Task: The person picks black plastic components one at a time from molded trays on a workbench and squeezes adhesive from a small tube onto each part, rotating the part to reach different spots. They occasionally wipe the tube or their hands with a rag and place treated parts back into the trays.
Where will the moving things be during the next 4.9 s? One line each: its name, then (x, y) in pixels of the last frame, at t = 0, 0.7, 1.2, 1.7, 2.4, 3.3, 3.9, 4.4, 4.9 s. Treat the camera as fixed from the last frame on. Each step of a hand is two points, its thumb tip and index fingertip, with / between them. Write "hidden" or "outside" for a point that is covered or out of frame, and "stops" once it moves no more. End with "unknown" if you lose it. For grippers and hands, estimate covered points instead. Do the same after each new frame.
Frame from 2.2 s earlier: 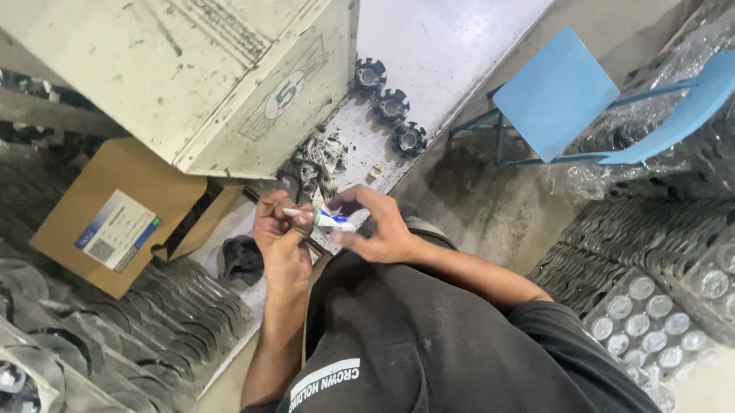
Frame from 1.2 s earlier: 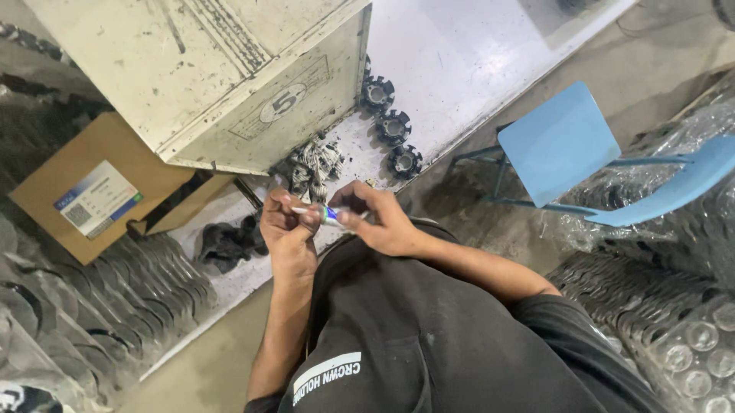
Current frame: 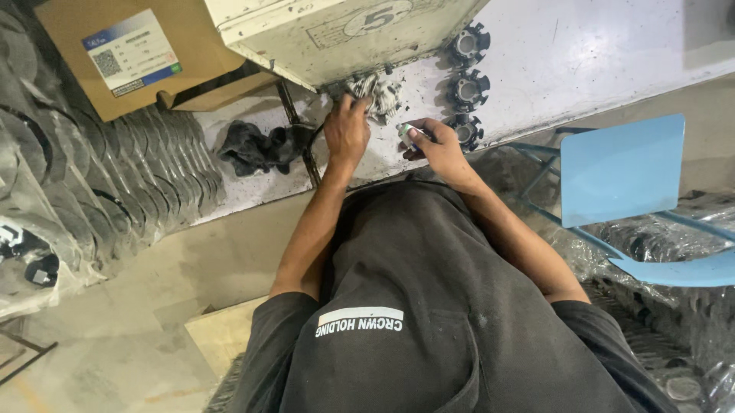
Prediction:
squeezed white adhesive tube with green band: (410, 135) (390, 122) (383, 124) (370, 130) (358, 149) (349, 159) (350, 165) (356, 171) (351, 173)
stained white rag: (373, 95) (368, 110) (369, 111) (357, 112) (344, 117) (331, 129) (327, 137) (329, 140) (334, 138)
left hand: (362, 113)/(368, 97) (366, 113)/(365, 112) (362, 118)/(357, 96) (348, 123)/(321, 117) (340, 129)/(307, 123) (328, 142)/(295, 139) (328, 151)/(293, 151) (331, 157)/(297, 158) (326, 150)/(291, 155)
right hand: (412, 130)/(405, 129) (386, 127)/(385, 115) (390, 134)/(384, 113) (384, 127)/(382, 134) (359, 164)/(360, 162) (355, 151)/(348, 168) (361, 174)/(351, 178) (362, 181)/(354, 178) (356, 188)/(361, 163)

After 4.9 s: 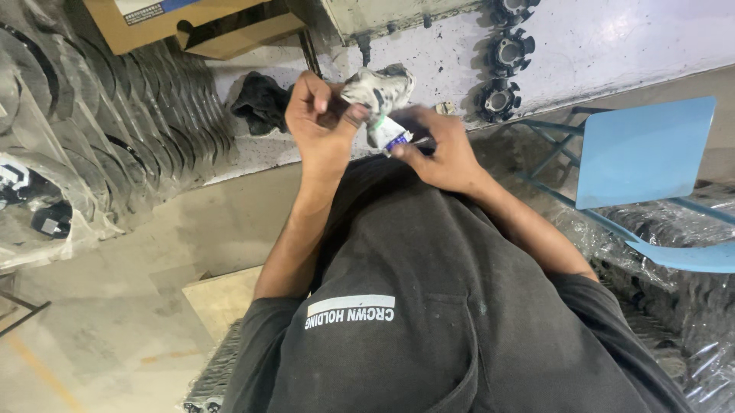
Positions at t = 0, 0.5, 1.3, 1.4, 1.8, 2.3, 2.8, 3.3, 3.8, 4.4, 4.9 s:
squeezed white adhesive tube with green band: (388, 133) (389, 134) (379, 104) (376, 105) (382, 106) (391, 101) (410, 96) (428, 92) (426, 89) (456, 112) (555, 131)
stained white rag: (378, 91) (377, 94) (345, 69) (340, 69) (338, 69) (337, 67) (343, 80) stops
full blue adhesive tube: hidden hidden hidden hidden hidden hidden hidden (223, 44) (226, 45) (361, 110) (402, 80)
brown cardboard box with labeled lid: (193, 23) (193, 23) (193, 23) (193, 23) (193, 23) (193, 23) (197, 25) (193, 30) (243, 36) (213, 16) (213, 16)
left hand: (365, 105)/(327, 108) (360, 103)/(326, 104) (352, 98)/(312, 110) (349, 98)/(309, 110) (352, 100)/(316, 108) (349, 84)/(326, 81) (243, 0)/(230, 3) (211, 21)/(200, 23) (195, 14)/(184, 16) (370, 106)/(362, 85) (404, 96)/(401, 58)
right hand: (394, 149)/(399, 123) (413, 149)/(400, 143) (390, 115)/(390, 112) (385, 113)/(386, 112) (384, 111)/(382, 110) (395, 104)/(401, 97) (417, 99)/(418, 89) (433, 97)/(434, 88) (431, 93)/(433, 86) (465, 117)/(466, 110) (567, 135)/(564, 127)

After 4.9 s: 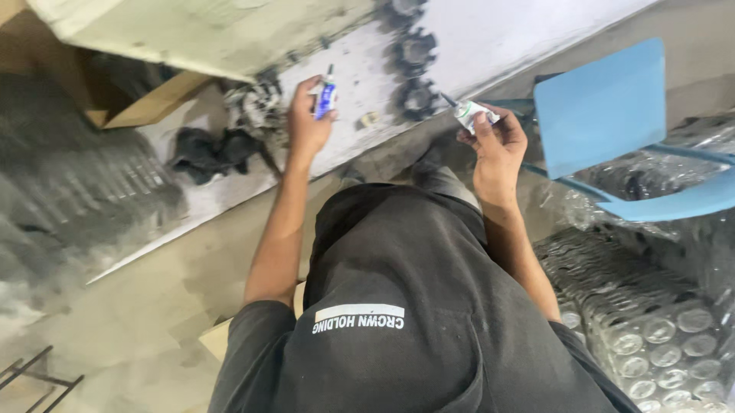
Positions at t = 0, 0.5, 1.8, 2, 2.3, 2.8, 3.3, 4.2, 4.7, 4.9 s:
squeezed white adhesive tube with green band: (472, 114) (556, 81) outside outside outside outside outside outside outside outside
full blue adhesive tube: (325, 98) (325, 97) (343, 64) (343, 64) (343, 64) (343, 64) hidden hidden hidden hidden
left hand: (336, 111)/(321, 77) (318, 108)/(311, 75) outside outside outside outside outside outside outside outside
right hand: (483, 115)/(480, 108) (572, 79)/(564, 74) outside outside outside outside outside outside outside outside

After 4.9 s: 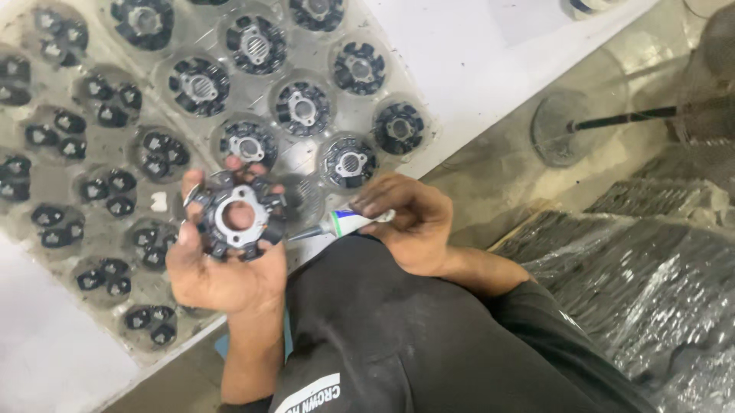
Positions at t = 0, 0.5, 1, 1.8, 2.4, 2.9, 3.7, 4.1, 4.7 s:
squeezed white adhesive tube with green band: (350, 220) (378, 229) (371, 225) (366, 229) (365, 221) (352, 228) (368, 189) (387, 158) (368, 158)
black round stator with metal center: (238, 216) (238, 232) (252, 226) (245, 226) (243, 229) (253, 223) (230, 203) (289, 203) (285, 207)
black round stator with metal center: (247, 146) (247, 146) (247, 146) (247, 146) (247, 146) (247, 146) (247, 146) (247, 146) (186, 159)
left hand: (183, 233)/(200, 175) (220, 254)/(239, 202) (243, 242)/(257, 198) (236, 239)/(252, 199) (197, 243)/(224, 204) (209, 227)/(240, 191) (182, 208)/(208, 178) (274, 171)/(273, 164) (204, 159)/(174, 160)
right hand: (360, 227)/(374, 212) (379, 231)/(407, 232) (382, 239)/(393, 236) (372, 248)/(391, 238) (365, 218)/(398, 219) (362, 242)/(374, 237) (372, 190)/(398, 178) (392, 161)/(413, 139) (371, 165)/(391, 150)

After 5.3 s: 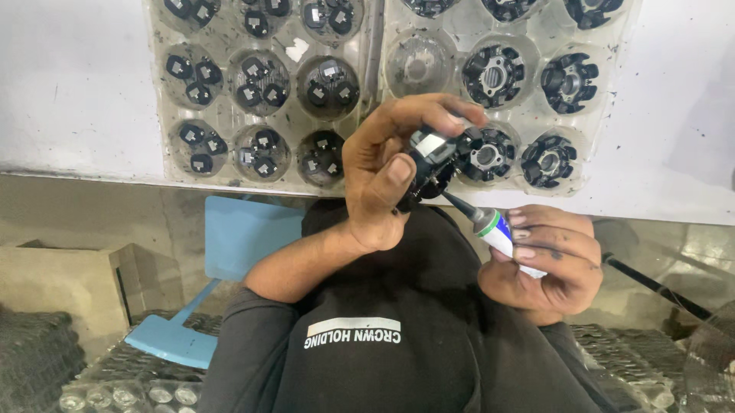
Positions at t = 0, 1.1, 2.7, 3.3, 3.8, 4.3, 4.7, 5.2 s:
squeezed white adhesive tube with green band: (497, 232) (492, 225) (579, 176) (628, 179) (548, 159) (507, 190) (509, 232) (508, 227)
black round stator with metal center: (425, 164) (424, 146) (423, 73) (418, 68) stops
black round stator with metal center: (494, 77) (494, 77) (494, 77) (503, 78) (508, 161) (470, 106) (472, 145) (463, 146)
left hand: (404, 165)/(450, 134) (379, 138)/(420, 120) (413, 59)/(427, 44) (504, 109)/(491, 84) (497, 209)/(483, 151) (414, 94)/(477, 47) (441, 157)/(482, 122) (440, 143)/(484, 126)
right hand: (513, 245)/(531, 251) (500, 236)/(516, 244) (600, 202)/(614, 176) (637, 197)/(651, 185) (558, 169)/(563, 159) (504, 199)/(536, 202) (515, 233)/(539, 249) (512, 239)/(527, 246)

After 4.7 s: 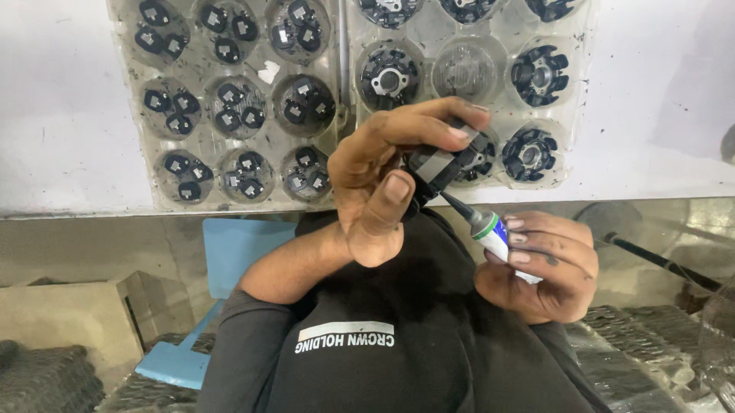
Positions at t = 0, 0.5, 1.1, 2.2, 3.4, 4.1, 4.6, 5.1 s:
squeezed white adhesive tube with green band: (493, 235) (490, 231) (486, 229) (494, 215) (620, 192) (524, 221) (499, 246) (496, 246)
black round stator with metal center: (433, 164) (418, 164) (408, 153) (427, 150) (470, 77) stops
black round stator with metal center: (473, 157) (473, 157) (473, 157) (473, 157) (473, 157) (416, 149) (437, 189) (436, 186)
left hand: (406, 178)/(445, 137) (405, 162)/(450, 139) (368, 137)/(411, 118) (375, 119)/(430, 118) (442, 175)/(459, 148) (388, 189)/(412, 82) (408, 214)/(460, 168) (405, 194)/(459, 162)
right hand: (498, 235)/(522, 250) (495, 243)/(511, 249) (492, 231)/(510, 245) (503, 217)/(522, 224) (640, 211)/(649, 193) (537, 236)/(553, 227) (497, 249)/(526, 260) (489, 252)/(518, 265)

